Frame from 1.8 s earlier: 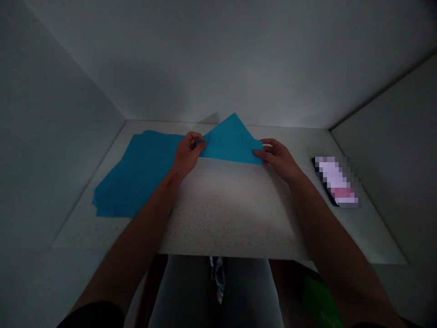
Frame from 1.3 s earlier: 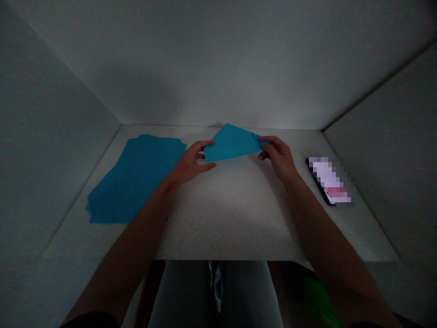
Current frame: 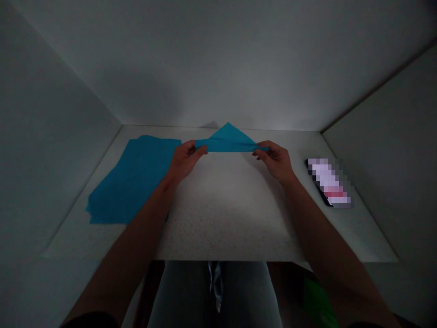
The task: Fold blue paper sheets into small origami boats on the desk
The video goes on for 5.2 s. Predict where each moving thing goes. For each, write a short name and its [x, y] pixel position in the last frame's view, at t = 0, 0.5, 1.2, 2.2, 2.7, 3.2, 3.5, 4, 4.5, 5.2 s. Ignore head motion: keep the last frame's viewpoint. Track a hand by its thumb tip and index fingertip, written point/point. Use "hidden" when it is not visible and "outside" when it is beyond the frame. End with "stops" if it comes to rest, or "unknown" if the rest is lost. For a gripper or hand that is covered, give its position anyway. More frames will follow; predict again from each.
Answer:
blue origami paper boat: [229, 141] [231, 140] [234, 171] [233, 173] [236, 172] [238, 173] [241, 174] [229, 174] [226, 161] [228, 159]
left hand: [207, 147]/[203, 151] [205, 145]/[196, 142] [211, 171]/[211, 171] [212, 168]/[211, 164] [216, 167]/[212, 165] [216, 161]/[221, 160] [218, 167]/[214, 170] [224, 162]/[227, 154] [220, 155]/[218, 146] [221, 160]/[222, 154]
right hand: [254, 151]/[254, 150] [257, 146]/[264, 141] [253, 165]/[253, 166] [251, 170]/[254, 164] [256, 160]/[260, 158] [263, 157]/[268, 159] [264, 153]/[267, 155] [238, 166]/[245, 165] [234, 164]/[238, 150] [241, 156]/[242, 152]

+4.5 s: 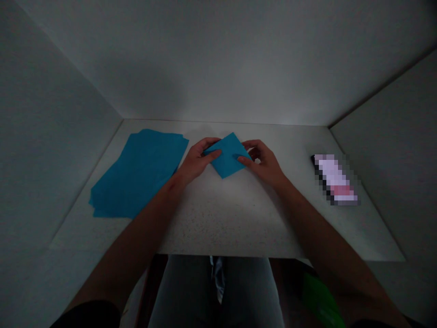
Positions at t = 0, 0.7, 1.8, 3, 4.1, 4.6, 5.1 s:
blue origami paper boat: [229, 156] [231, 154] [232, 154] [229, 164] [232, 147] [230, 149] [228, 151]
left hand: [222, 150]/[221, 141] [223, 155]/[224, 149] [223, 156]/[220, 153] [226, 166]/[227, 150] [213, 140]/[211, 145] [228, 155]/[223, 143] [208, 136]/[212, 154]
right hand: [237, 159]/[241, 145] [245, 151]/[246, 147] [242, 155]/[242, 151] [233, 165]/[231, 152] [248, 144]/[252, 148] [244, 152]/[250, 147] [250, 145]/[247, 165]

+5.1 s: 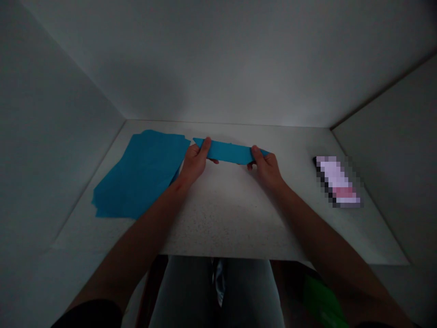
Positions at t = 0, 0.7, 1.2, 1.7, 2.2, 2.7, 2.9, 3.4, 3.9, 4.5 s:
blue origami paper boat: [230, 152] [224, 150] [223, 153] [226, 151] [286, 135] [293, 139] stops
blue paper sheet: [141, 173] [141, 173] [141, 173] [141, 173] [141, 173] [141, 173] [141, 173] [159, 172] [208, 216] [233, 163]
left hand: [210, 137]/[214, 155] [194, 127]/[209, 137] [195, 129]/[210, 139] [192, 127]/[208, 134] [194, 129]/[201, 132] [165, 168]/[157, 156] [158, 222]/[143, 195] [129, 215]/[142, 195] [201, 105]/[183, 120] [228, 129]/[214, 107]
right hand: [252, 146]/[249, 166] [244, 162]/[243, 149] [246, 172]/[241, 161] [249, 160]/[244, 159] [327, 128]/[327, 128] [270, 146]/[270, 153] [260, 151]/[261, 158] [262, 152]/[261, 158] unknown

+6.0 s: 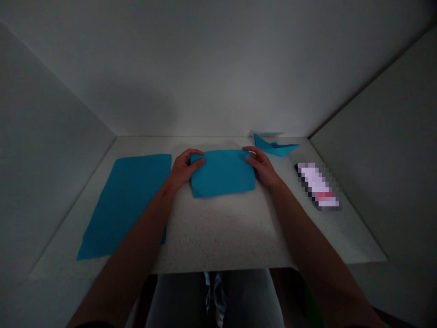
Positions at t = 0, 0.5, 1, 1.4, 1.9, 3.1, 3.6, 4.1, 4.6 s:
blue paper sheet: [223, 172] [221, 159] [225, 166] [224, 171] [225, 171] [225, 190] [224, 190] [232, 177] [230, 165]
left hand: [205, 160]/[202, 155] [193, 150]/[192, 149] [201, 177]/[209, 169] [212, 176]/[211, 169] [217, 175]/[219, 170] [212, 177]/[222, 179] [219, 182]/[220, 180] [220, 189]/[216, 178] [216, 168]/[212, 168]
right hand: [246, 156]/[241, 150] [251, 156]/[250, 150] [245, 180]/[244, 178] [237, 173]/[234, 167] [230, 176]/[235, 161] [236, 164]/[230, 160] [237, 174]/[236, 170] [246, 156]/[246, 156] [251, 150]/[250, 145]

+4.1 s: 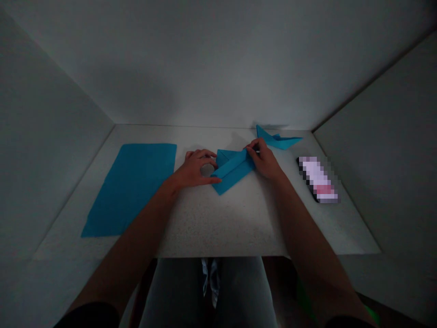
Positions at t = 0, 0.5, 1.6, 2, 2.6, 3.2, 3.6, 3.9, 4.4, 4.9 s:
blue paper sheet: [232, 169] [230, 157] [225, 147] [227, 147] [226, 144] [228, 142] [227, 145] [230, 143] [229, 148] [231, 153]
left hand: [219, 180]/[216, 169] [216, 159]/[213, 159] [207, 149]/[205, 149] [207, 150]/[202, 140] [201, 144]/[194, 143] [204, 144]/[200, 147] [199, 145]/[204, 144] [204, 149]/[205, 143] [204, 145]/[199, 141] [202, 144]/[203, 144]
right hand: [247, 148]/[248, 148] [253, 141]/[251, 136] [253, 141]/[251, 134] [254, 142]/[257, 133] [244, 149]/[247, 139] [249, 144]/[249, 144] [252, 142]/[250, 138] [261, 140]/[254, 136] [253, 144]/[254, 142] [258, 140]/[251, 141]

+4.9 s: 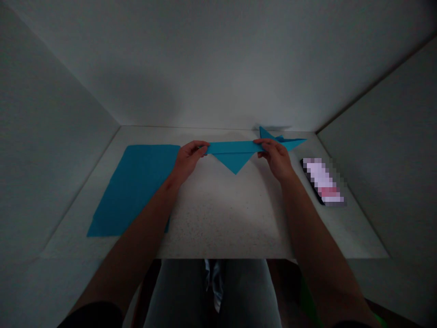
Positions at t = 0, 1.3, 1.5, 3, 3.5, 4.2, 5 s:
blue paper sheet: [234, 154] [228, 143] [226, 142] [223, 168] [227, 168] [227, 169] [235, 163]
left hand: [206, 145]/[207, 145] [212, 153]/[209, 146] [210, 151]/[208, 145] [213, 164]/[217, 157] [216, 163]/[218, 161] [218, 166]/[218, 163] [219, 164]/[218, 148]
right hand: [262, 142]/[254, 142] [251, 149]/[252, 143] [250, 150]/[251, 144] [235, 173]/[226, 161] [238, 164]/[239, 166] [237, 169]/[242, 164] [243, 152]/[246, 153]

